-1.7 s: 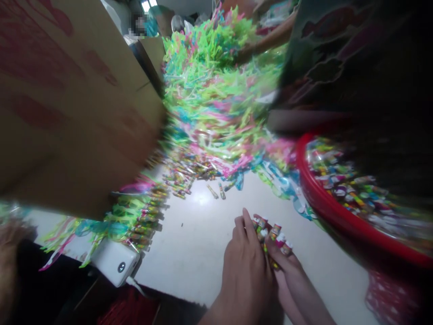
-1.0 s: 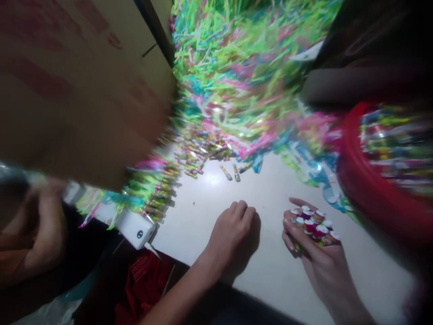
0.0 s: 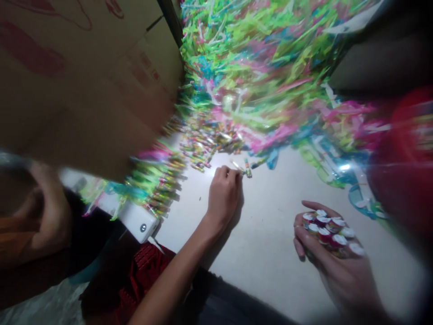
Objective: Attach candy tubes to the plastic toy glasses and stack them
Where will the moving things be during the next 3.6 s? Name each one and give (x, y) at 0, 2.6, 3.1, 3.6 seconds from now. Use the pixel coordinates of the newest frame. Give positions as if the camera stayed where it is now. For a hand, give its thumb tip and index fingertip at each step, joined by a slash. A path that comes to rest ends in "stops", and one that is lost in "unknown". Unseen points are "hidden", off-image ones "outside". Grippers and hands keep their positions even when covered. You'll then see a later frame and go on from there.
bunch of white-capped candy tubes: (329, 234) (322, 234) (319, 236) (323, 232)
yellow-labelled candy tube: (238, 168) (240, 182) stops
right hand: (297, 222)/(302, 204) (294, 223)/(297, 208) stops

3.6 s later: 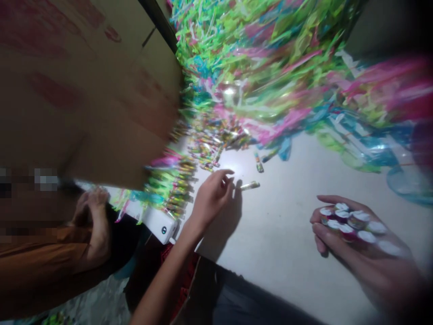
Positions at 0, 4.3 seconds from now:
bunch of white-capped candy tubes: (353, 227) (251, 301)
left hand: (233, 182)/(235, 178) (218, 274)/(216, 263)
right hand: (314, 220)/(316, 201) (258, 316)/(228, 280)

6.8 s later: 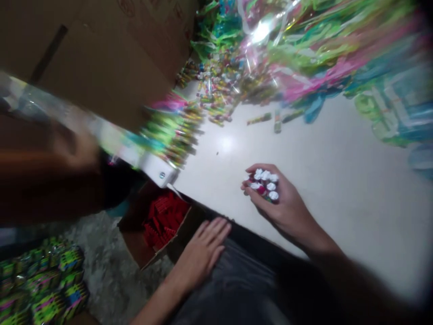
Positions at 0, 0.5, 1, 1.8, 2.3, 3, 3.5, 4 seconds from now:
bunch of white-capped candy tubes: (265, 185) (266, 184) (306, 178) (383, 177) (403, 158) (380, 162) (388, 169) (408, 161)
yellow-labelled candy tube: (259, 119) (259, 119) (259, 119) (259, 119) (281, 127) (328, 143) hidden hidden
blue toy glasses: hidden hidden hidden hidden (327, 86) outside outside (352, 106)
left hand: (216, 256)/(223, 237) outside (235, 167)/(240, 150) (359, 137)/(360, 139) (321, 115)/(315, 112) (373, 111)/(341, 120) (362, 136)/(358, 134) (374, 147)/(347, 140)
right hand: (243, 189)/(245, 174) (249, 189)/(250, 172) (279, 173)/(275, 164) (353, 169)/(346, 165) (374, 148)/(363, 149) (339, 155)/(339, 153) (346, 155)/(340, 155) (366, 147)/(360, 143)

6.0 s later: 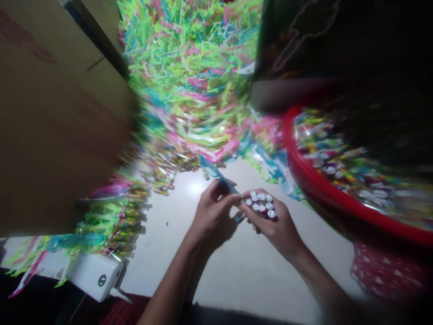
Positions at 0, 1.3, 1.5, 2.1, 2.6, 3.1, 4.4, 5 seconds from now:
bunch of white-capped candy tubes: hidden hidden (265, 206) (272, 206) (269, 211) (274, 208) (265, 208) (276, 205)
blue toy glasses: (220, 179) (196, 230) stops
pink toy glasses: hidden (200, 167) (223, 192) (209, 194) (209, 196) (209, 193) (216, 213) (205, 210)
yellow-labelled candy tube: hidden hidden hidden (245, 206) (245, 209) (246, 204) (238, 213) (217, 200)
left hand: (240, 196)/(234, 192) (181, 156)/(193, 160) (238, 193)/(231, 188) (236, 203)/(222, 190) (237, 204)/(226, 200) (239, 201)/(227, 199) (213, 215)/(216, 204) (206, 202)/(209, 197)

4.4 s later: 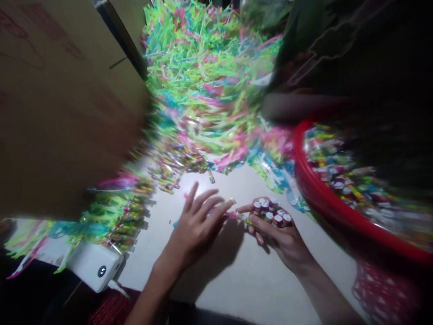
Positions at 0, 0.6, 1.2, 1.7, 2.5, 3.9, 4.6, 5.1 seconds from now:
bunch of white-capped candy tubes: (272, 215) (284, 213) (298, 220) (315, 221) (298, 249) (276, 263) (269, 266) (279, 266)
pink toy glasses: (227, 214) (215, 211) (203, 222) stops
green toy glasses: hidden hidden hidden (252, 247) (233, 241) (249, 254) (243, 254) (243, 251)
blue toy glasses: hidden hidden hidden (256, 249) (233, 266) (246, 275) (240, 269) (239, 271)
yellow-green toy glasses: hidden hidden hidden (266, 226) (257, 235) (256, 229) stops
yellow-labelled candy tube: (245, 218) (223, 202) stops
left hand: (220, 217)/(224, 206) (212, 204)/(215, 199) (284, 203)/(285, 182) (254, 281)/(257, 263) (236, 236)/(238, 243) (236, 256)/(244, 248) (231, 256)/(238, 251) (232, 254)/(240, 249)
right hand: (253, 216)/(248, 209) (264, 211)/(258, 213) (281, 221)/(270, 223) (292, 214)/(284, 200) (273, 242)/(273, 232) (258, 260)/(254, 251) (256, 264)/(248, 253) (254, 260)/(253, 257)

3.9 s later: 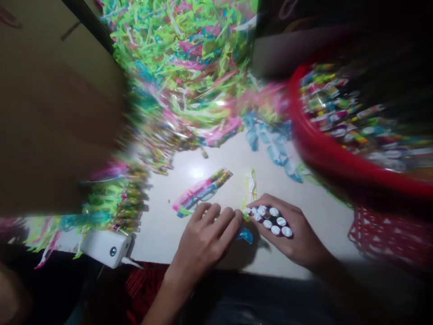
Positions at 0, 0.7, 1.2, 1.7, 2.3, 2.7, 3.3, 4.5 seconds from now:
bunch of white-capped candy tubes: (272, 221) (266, 225) (275, 223) (277, 206) (286, 210) (287, 209) (286, 203) (276, 213)
green toy glasses: (242, 216) (237, 216) (237, 214) (191, 202) stops
blue toy glasses: (242, 235) (237, 231) (236, 233) (229, 218) (220, 201) (236, 209) (221, 201) (220, 205)
yellow-labelled candy tube: (252, 212) (247, 215) (248, 217) (227, 200) hidden hidden hidden hidden
right hand: (255, 221)/(250, 213) (253, 225)/(244, 217) (250, 222)/(250, 219) (257, 203)/(256, 186) (260, 209)/(258, 203) (262, 210)/(259, 207) (262, 206)/(259, 201) (253, 215)/(256, 216)

